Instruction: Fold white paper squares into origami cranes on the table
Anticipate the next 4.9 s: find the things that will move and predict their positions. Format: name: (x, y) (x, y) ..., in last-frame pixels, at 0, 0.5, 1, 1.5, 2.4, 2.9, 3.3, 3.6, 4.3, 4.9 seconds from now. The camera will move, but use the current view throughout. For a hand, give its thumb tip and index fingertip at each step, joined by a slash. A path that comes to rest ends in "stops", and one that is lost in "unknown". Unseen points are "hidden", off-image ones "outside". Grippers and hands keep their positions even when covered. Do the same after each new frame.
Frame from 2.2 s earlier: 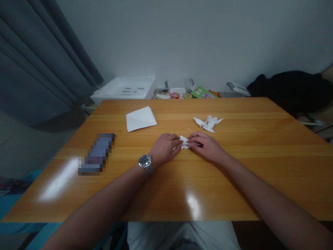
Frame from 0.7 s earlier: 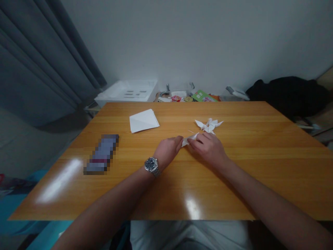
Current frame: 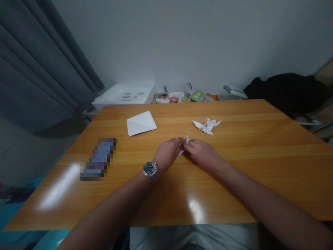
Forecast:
folded white paper square: (184, 145) (181, 153) (180, 152) (181, 149) (179, 153) (178, 149) (183, 156) stops
left hand: (181, 146)/(183, 145) (180, 146)/(182, 147) (179, 146)/(184, 144) (179, 145)/(184, 142) (180, 141)/(177, 143) (177, 138)/(174, 138) (185, 143)/(182, 141) (185, 143)/(183, 141) (185, 143)/(182, 144) (184, 144)/(183, 145)
right hand: (188, 150)/(185, 150) (187, 152)/(184, 152) (187, 152)/(183, 150) (186, 153)/(179, 146) (187, 155)/(180, 152) (191, 149)/(183, 145) (185, 151)/(183, 150) stops

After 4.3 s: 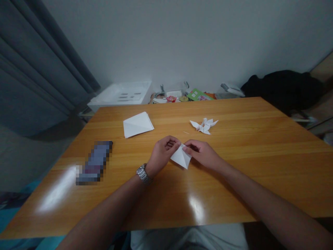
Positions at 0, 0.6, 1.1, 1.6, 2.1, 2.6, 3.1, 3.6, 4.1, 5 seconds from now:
folded white paper square: (182, 156) (181, 156) (181, 156) (180, 155) (181, 151) (182, 154) (183, 150) (185, 147) (183, 144) (181, 152)
right hand: (184, 148)/(183, 150) (185, 148)/(182, 151) (185, 148)/(182, 152) (186, 148)/(181, 151) (187, 145)/(184, 149) (185, 149)/(184, 152) (187, 145)/(185, 148) (189, 142)/(187, 146) (189, 142)/(186, 146) (184, 154)/(184, 152)

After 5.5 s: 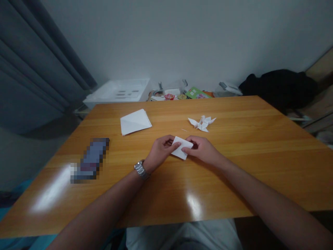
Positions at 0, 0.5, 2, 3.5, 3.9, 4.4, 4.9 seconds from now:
left hand: (182, 143)/(179, 144) (178, 140)/(175, 141) (179, 152)/(181, 141) (179, 153)/(181, 143) (179, 152)/(181, 143) (179, 150)/(181, 144) (180, 153)/(182, 149)
right hand: (183, 150)/(184, 148) (181, 152)/(179, 148) (188, 143)/(188, 145) (188, 150)/(182, 149) (187, 149)/(182, 149) (187, 150)/(184, 149) (188, 146)/(188, 147)

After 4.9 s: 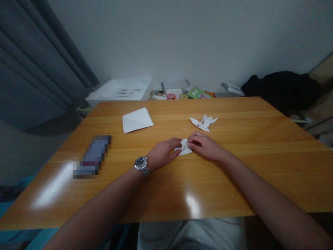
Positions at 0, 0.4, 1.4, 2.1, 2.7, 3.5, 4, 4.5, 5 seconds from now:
left hand: (181, 151)/(183, 148) (181, 155)/(183, 151) (178, 157)/(188, 153) (178, 157)/(186, 154) (181, 157)/(187, 152) (182, 159)/(187, 154) (182, 165)/(187, 159) (181, 165)/(187, 158) (180, 168)/(187, 160)

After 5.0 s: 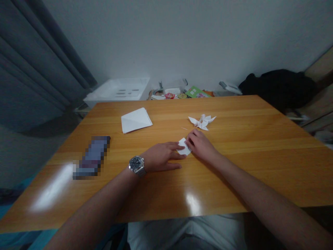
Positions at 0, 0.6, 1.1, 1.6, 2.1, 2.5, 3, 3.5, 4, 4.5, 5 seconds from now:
left hand: (180, 167)/(186, 159) (181, 167)/(186, 159) (181, 164)/(187, 158) (181, 164)/(186, 157) (181, 166)/(187, 158) (182, 167)/(188, 155) (181, 166)/(188, 155) (181, 167)/(187, 158) (180, 166)/(187, 158) (183, 164)/(189, 152) (178, 153)/(181, 145)
right hand: (187, 140)/(187, 143) (187, 141)/(186, 142) (186, 139)/(186, 141) (185, 146)/(187, 142) (187, 140)/(187, 140) (189, 137)/(189, 139) (187, 145)/(187, 138) (189, 138)/(188, 136) (190, 138)/(186, 138) (190, 137)/(187, 137) (188, 143)/(183, 140)

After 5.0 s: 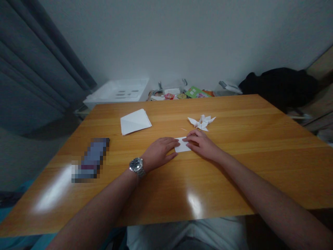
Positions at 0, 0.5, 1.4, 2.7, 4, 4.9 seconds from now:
left hand: (178, 154)/(181, 146) (177, 147)/(177, 147) (179, 149)/(182, 144) (183, 157)/(185, 148) (185, 161)/(185, 147) (184, 161)/(185, 146)

